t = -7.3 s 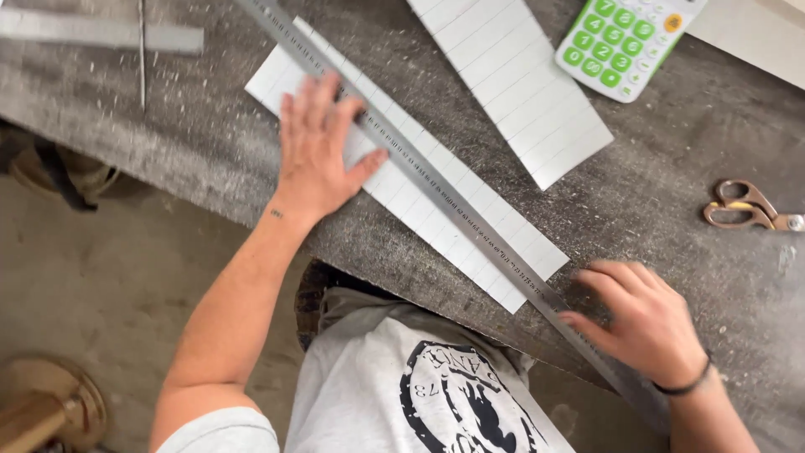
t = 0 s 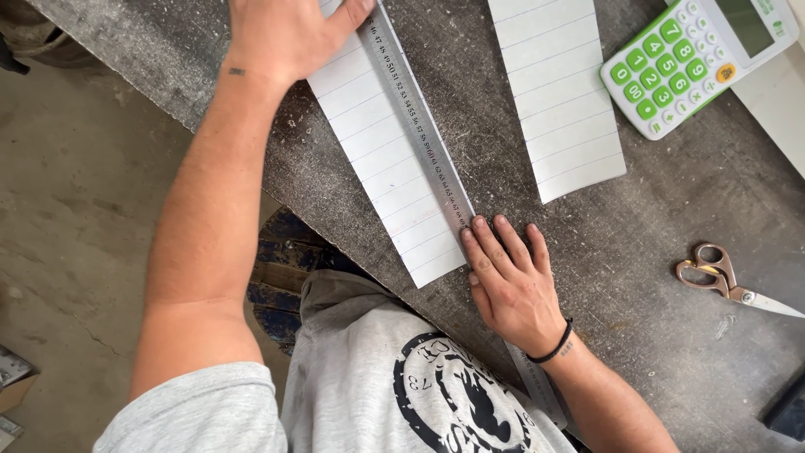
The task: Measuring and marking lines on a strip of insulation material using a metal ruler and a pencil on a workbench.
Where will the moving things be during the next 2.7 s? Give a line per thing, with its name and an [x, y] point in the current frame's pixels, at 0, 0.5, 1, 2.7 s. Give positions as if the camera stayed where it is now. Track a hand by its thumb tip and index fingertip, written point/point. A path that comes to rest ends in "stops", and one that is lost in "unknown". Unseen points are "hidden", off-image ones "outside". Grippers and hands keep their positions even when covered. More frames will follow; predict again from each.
long metal ruler: [425, 145] [427, 147] [421, 126] [410, 93]
white lined insulation strip: hidden hidden [376, 112] [368, 96]
right hand: [473, 275]/[465, 234] [480, 275]/[483, 227] [391, 101]/[372, 61] outside

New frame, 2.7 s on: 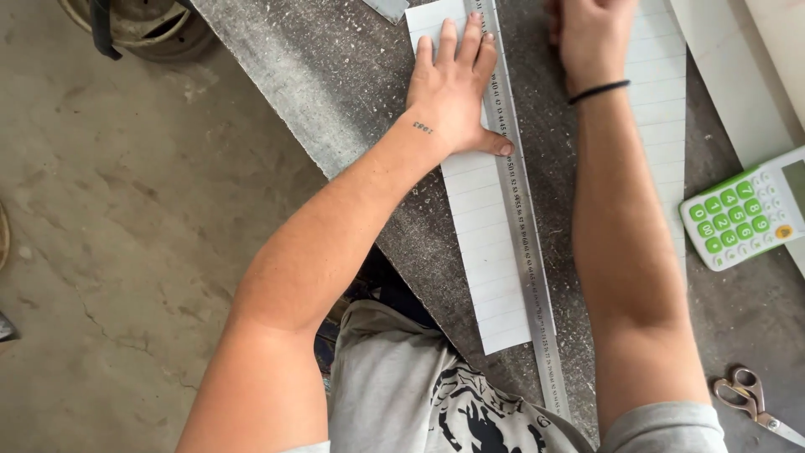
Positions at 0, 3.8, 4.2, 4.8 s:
long metal ruler: [513, 182] [518, 202] [517, 207] [522, 222]
white lined insulation strip: [475, 176] [478, 193] stops
long metal nail: hidden [586, 115] [591, 142] [600, 242]
left hand: [513, 154]/[490, 36] [513, 152]/[476, 86] [516, 149]/[466, 96] unknown
right hand: outside/[569, 13] [541, 153]/[538, 159] [543, 143]/[537, 145] [557, 232]/[553, 230]

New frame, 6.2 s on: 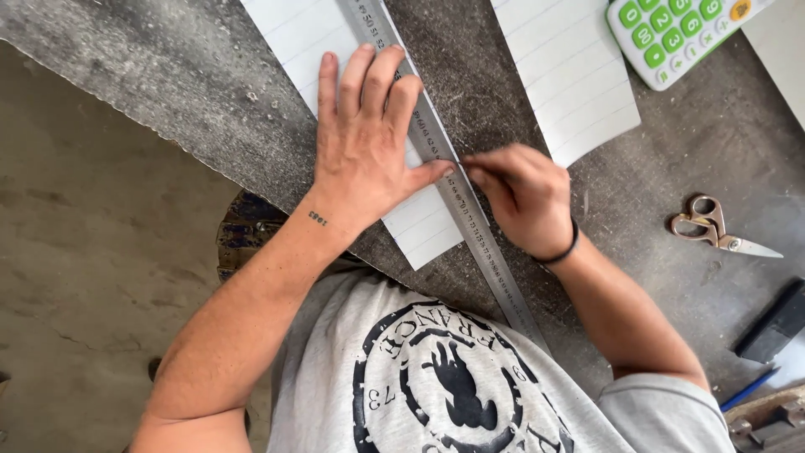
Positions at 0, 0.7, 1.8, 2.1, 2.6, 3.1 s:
long metal ruler: [425, 132] [428, 142] [416, 118] [437, 104] [431, 100] [442, 99]
white lined insulation strip: [340, 88] [342, 101] [339, 75] [274, 127] [239, 158] [82, 40]
long metal nail: [509, 174] [545, 228] [490, 253] [522, 218] [543, 279] [559, 325]
left hand: [451, 172]/[411, 84] [452, 173]/[409, 87] [427, 184]/[401, 95] [384, 242]/[365, 172] [254, 132]/[237, 91] [21, 60]/outside
right hand: [473, 172]/[470, 167] [493, 211]/[489, 211] [464, 259]/[470, 228] [493, 222]/[502, 183] [537, 284]/[562, 264] [532, 307]/[567, 295]

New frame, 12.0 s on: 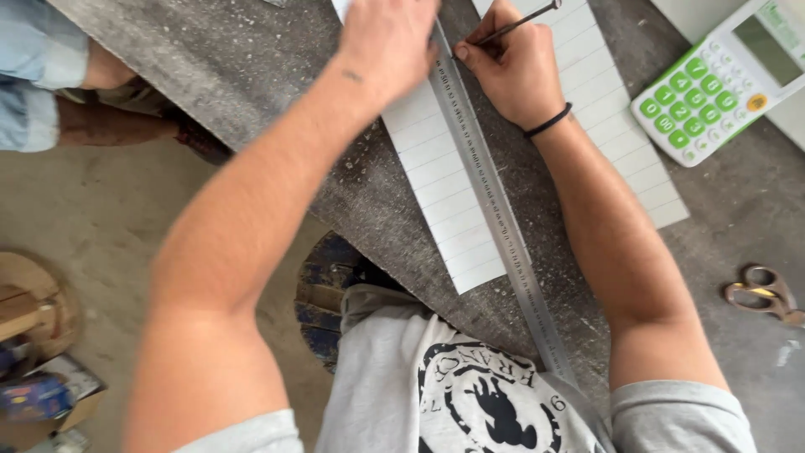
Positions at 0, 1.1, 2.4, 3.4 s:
white lined insulation strip: hidden [415, 120] [420, 112] [413, 100]
long metal nail: [509, 26] [552, 161] [596, 288] [565, 200]
right hand: [463, 47]/[479, 48] [505, 174]/[527, 176] [548, 271]/[557, 279] [518, 199]/[527, 196]

